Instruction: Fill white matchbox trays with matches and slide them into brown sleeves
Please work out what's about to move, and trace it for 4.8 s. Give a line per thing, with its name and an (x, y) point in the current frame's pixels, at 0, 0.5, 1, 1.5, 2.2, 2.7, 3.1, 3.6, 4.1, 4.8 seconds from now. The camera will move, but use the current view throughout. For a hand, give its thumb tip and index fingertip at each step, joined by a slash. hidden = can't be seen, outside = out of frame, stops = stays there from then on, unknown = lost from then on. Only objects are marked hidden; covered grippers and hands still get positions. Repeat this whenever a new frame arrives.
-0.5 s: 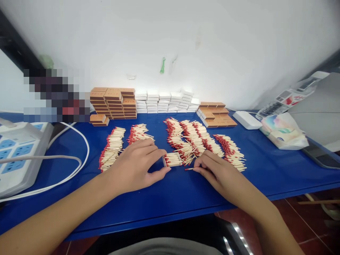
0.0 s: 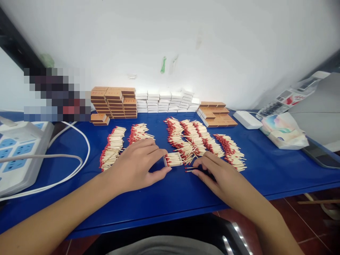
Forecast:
white matchbox tray with matches: (174, 159) (174, 161) (175, 162) (172, 157) (173, 159) (173, 159) (173, 159) (174, 157) (172, 152) (167, 139)
red-tipped match: (191, 169) (189, 162) (176, 156) hidden hidden hidden hidden hidden hidden hidden
red-tipped match: hidden hidden hidden hidden (188, 165) (189, 166) (186, 159) (174, 162) hidden hidden
left hand: (169, 166)/(167, 157) (170, 167)/(170, 157) (170, 168)/(169, 158) (168, 164)/(166, 155) (168, 165)/(166, 156) (169, 165)/(167, 156) (168, 165)/(167, 156) (168, 164)/(167, 155) (168, 160)/(167, 150) (160, 147)/(163, 135)
right hand: (196, 170)/(196, 172) (195, 161)/(194, 163) (186, 154)/(182, 158) (200, 161)/(194, 161) (194, 165)/(194, 169) (192, 166)/(193, 168) (191, 159)/(191, 161) (178, 161)/(179, 163) (186, 154)/(185, 158) (164, 138)/(165, 128)

